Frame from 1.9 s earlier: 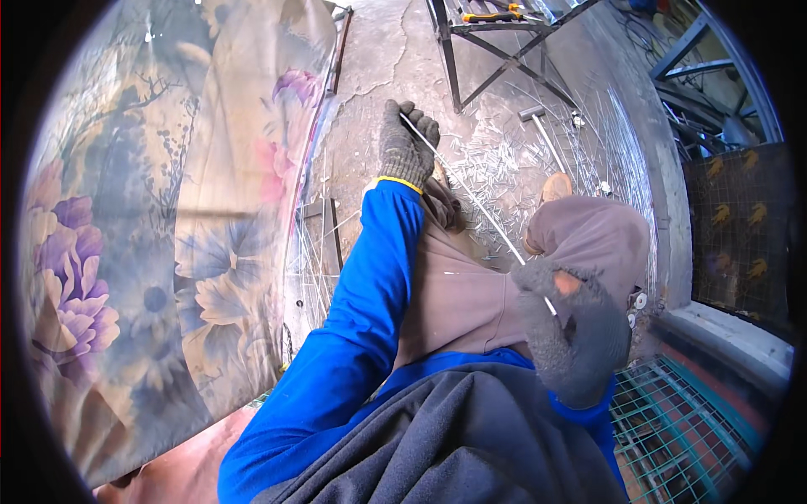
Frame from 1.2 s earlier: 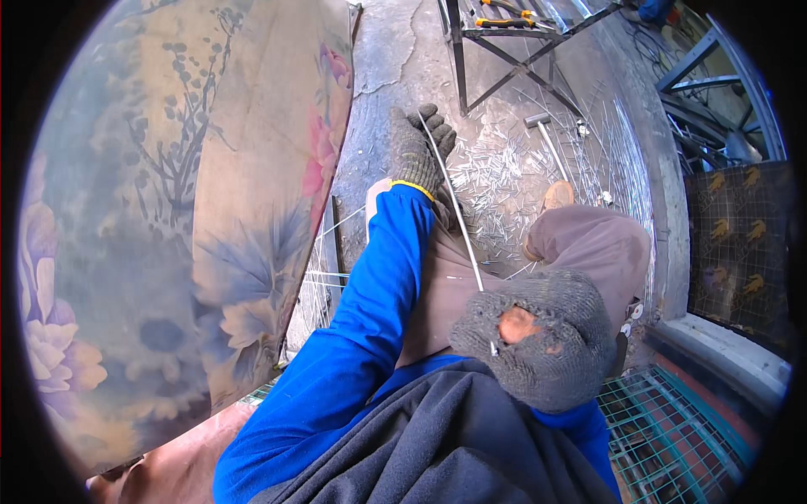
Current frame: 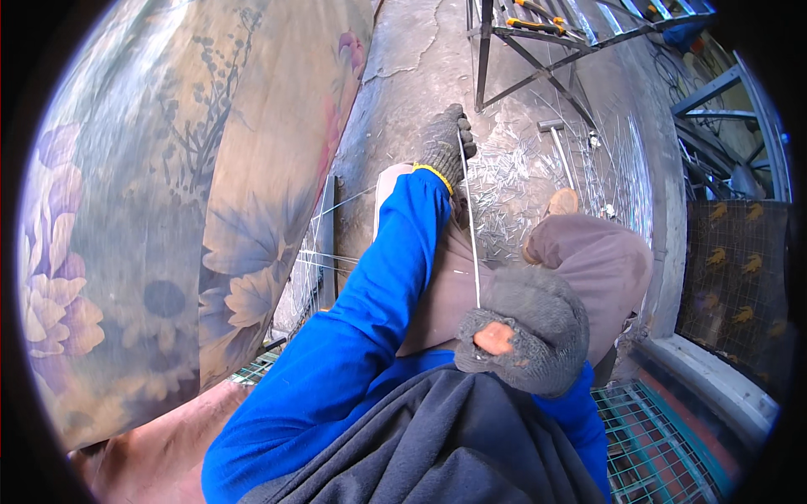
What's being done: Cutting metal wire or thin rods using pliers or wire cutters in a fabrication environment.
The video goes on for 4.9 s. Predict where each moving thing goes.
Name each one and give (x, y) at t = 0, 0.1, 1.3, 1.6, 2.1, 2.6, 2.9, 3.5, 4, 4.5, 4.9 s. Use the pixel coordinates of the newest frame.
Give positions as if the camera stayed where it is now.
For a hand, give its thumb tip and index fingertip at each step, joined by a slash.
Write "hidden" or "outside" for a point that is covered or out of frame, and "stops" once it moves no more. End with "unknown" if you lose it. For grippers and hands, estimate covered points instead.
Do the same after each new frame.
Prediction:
thin straight metal rod: (472, 227) (476, 225) (485, 230) (487, 226) (482, 235) (524, 219) (542, 191) (554, 195) (556, 202) (495, 210) (498, 220)
left hand: (455, 105)/(457, 117) (463, 109)/(463, 120) (475, 127)/(479, 134) (477, 123)/(482, 131) (476, 124)/(479, 134) (471, 114)/(480, 132) (462, 111)/(478, 130) (449, 106)/(474, 130) (465, 106)/(476, 130) (482, 119)/(483, 130) (456, 109)/(478, 119)
right hand: (482, 343)/(480, 313) (469, 340)/(465, 307) (469, 340)/(473, 293) (461, 339)/(473, 306) (468, 342)/(475, 309) (506, 338)/(537, 282) (575, 288)/(592, 246) (623, 297)/(609, 244) (623, 292)/(625, 249) (494, 264)/(493, 247) (493, 265)/(497, 244)

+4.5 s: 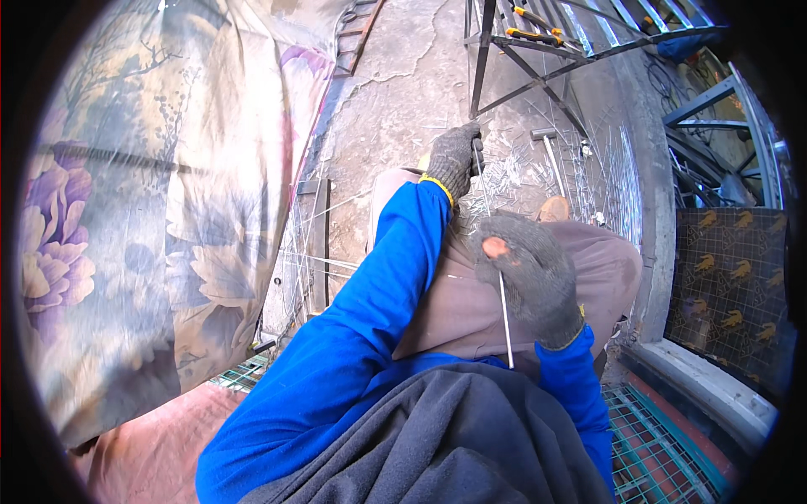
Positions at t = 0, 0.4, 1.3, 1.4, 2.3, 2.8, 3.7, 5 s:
thin straight metal rod: (489, 214) (492, 224) (497, 231) (511, 221) (512, 209) (499, 170) (516, 166) (529, 233)
left hand: (476, 126)/(477, 136) (451, 114)/(473, 125) (450, 97)/(467, 99) (453, 92)/(472, 89) (446, 77)/(454, 121) (455, 96)/(468, 92) (484, 109)/(477, 89) (485, 147)/(515, 140)
right hand: (490, 266)/(491, 249) (488, 268)/(492, 247) (535, 242)/(522, 221) (534, 259)/(523, 240) (538, 281)/(530, 260) (544, 276)/(549, 260) (556, 268)/(563, 255) (505, 366)/(518, 322)

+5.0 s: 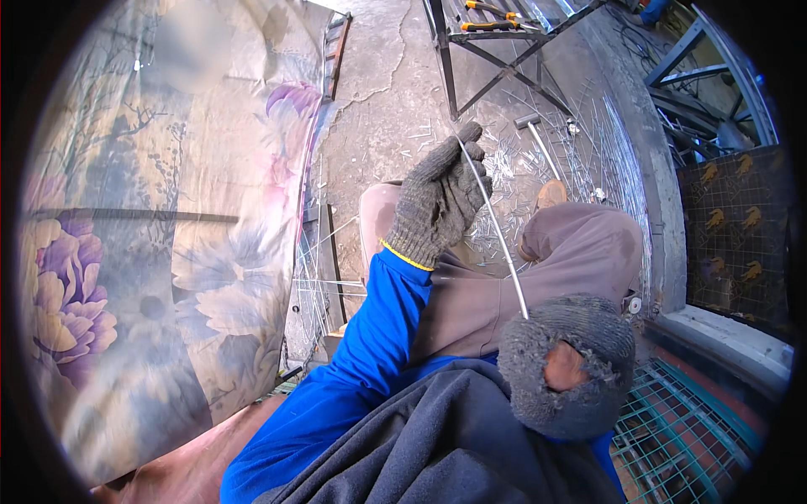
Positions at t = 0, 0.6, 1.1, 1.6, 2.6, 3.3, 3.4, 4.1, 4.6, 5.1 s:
thin straight metal rod: (494, 220) (487, 219) (434, 139) (576, 195) (549, 251) (527, 264) (522, 267) (519, 263) (541, 236) (524, 238)
left hand: (445, 146)/(474, 132) (448, 142)/(476, 130) (437, 135)/(452, 136) (514, 253)/(525, 244) (474, 290)/(497, 259) (458, 296)/(480, 273) (459, 300)/(482, 276) (452, 296)/(474, 267) (469, 273)/(484, 258) (474, 271)/(484, 252)
right hand: (485, 356)/(486, 310) (481, 335)/(485, 304) (516, 286)/(512, 261) (625, 170)/(609, 142) (595, 252)/(594, 233) (570, 255)/(573, 256) (564, 253)/(573, 252) (582, 262)/(575, 246) (619, 204)/(614, 180) (601, 206)/(617, 172)

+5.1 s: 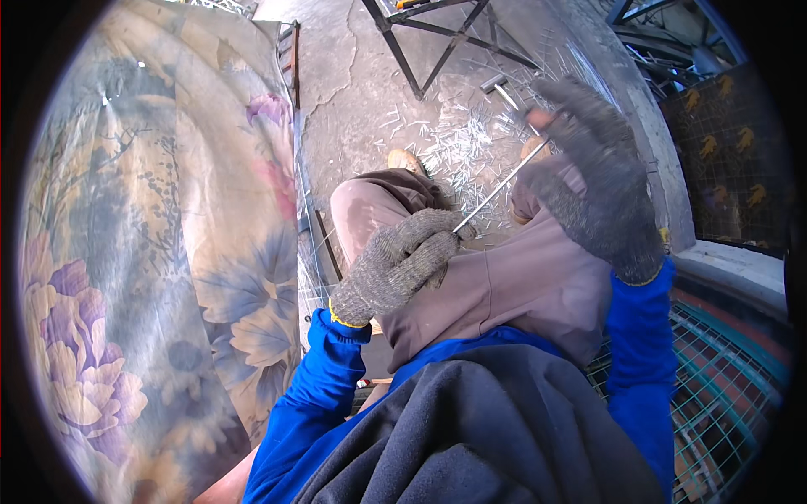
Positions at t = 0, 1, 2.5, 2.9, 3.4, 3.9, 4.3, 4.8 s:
thin straight metal rod: (489, 198) (482, 206) (480, 188) (473, 172) (412, 220) (450, 215) (469, 163) (444, 138)
left hand: (441, 243)/(451, 221) (438, 244)/(449, 212) (426, 207)/(441, 185) (390, 135)/(386, 120) (384, 124)/(374, 112) (397, 121)/(385, 109) (394, 123)/(386, 112) (357, 115)/(369, 111)
right hand: (552, 141)/(560, 100) (530, 205)/(507, 194) (548, 197)/(530, 185) (565, 237)/(572, 212) (520, 176)/(525, 163) (411, 32)/(423, 33) (515, 213)/(512, 200) (540, 231)/(543, 213)

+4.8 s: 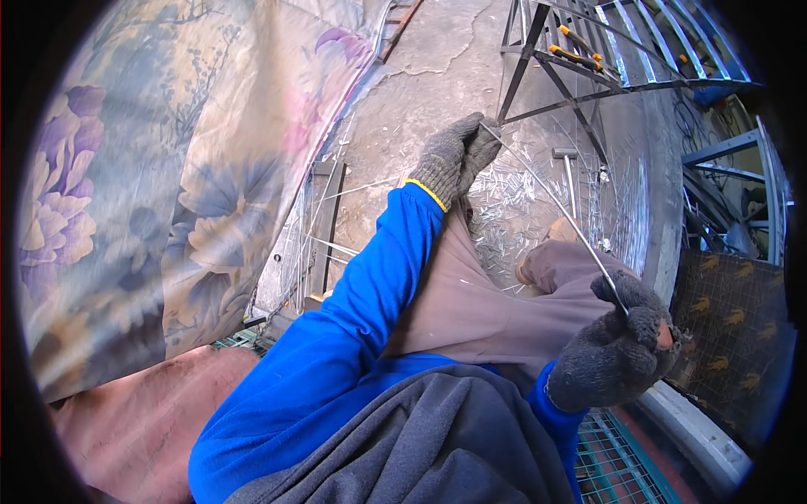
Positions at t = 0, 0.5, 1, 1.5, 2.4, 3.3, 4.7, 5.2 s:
thin straight metal rod: (561, 208) (542, 215) (502, 233) (471, 237) (554, 206) hidden hidden hidden
left hand: (473, 119)/(486, 124) (475, 123)/(484, 125) (475, 130)/(481, 135) (459, 129)/(460, 125) (445, 112)/(482, 125) (494, 129)/(501, 146) (542, 132)/(539, 139) (566, 169)/(562, 166)
right hand: (618, 337)/(615, 321) (590, 328)/(597, 300) (501, 345)/(511, 298) (457, 342)/(457, 307) (589, 296)/(606, 259) (683, 326)/(675, 321) (599, 326)/(596, 329) (566, 281)/(565, 286)

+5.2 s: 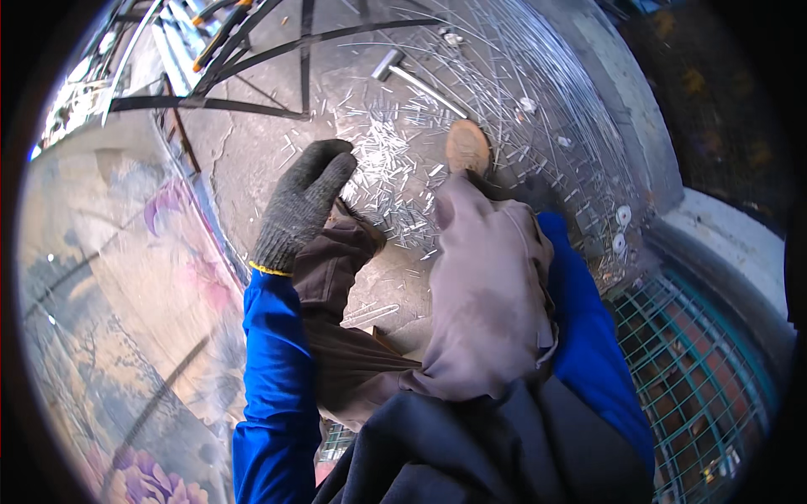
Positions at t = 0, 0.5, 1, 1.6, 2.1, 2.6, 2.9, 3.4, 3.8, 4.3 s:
wire mesh strip with cross stubs: hidden (533, 117) (394, 65) (168, 172) (146, 146) (124, 131) (106, 119) (70, 127) (128, 47) outside
orange and black pliers: (230, 15) (230, 15) (230, 15) (230, 15) (230, 15) (230, 15) (230, 15) (184, 80) (136, 146) (184, 145)
left hand: (345, 163)/(349, 149) (364, 157)/(371, 148) (216, 119)/(276, 71) (116, 182)/(143, 144) (133, 161)/(191, 115) (173, 104)/(168, 93) (256, 43)/(234, 25) (203, 95)/(200, 91) (145, 197)/(157, 171) (190, 155)/(216, 116)
right hand: (520, 184)/(526, 184) (571, 176)/(570, 180) (492, 191)/(485, 174) (198, 116)/(228, 108) (213, 215)/(218, 185) (145, 164)/(167, 86) (129, 174)/(173, 148) (106, 155)/(159, 127) (233, 79)/(208, 42) (249, 53)/(218, 21)

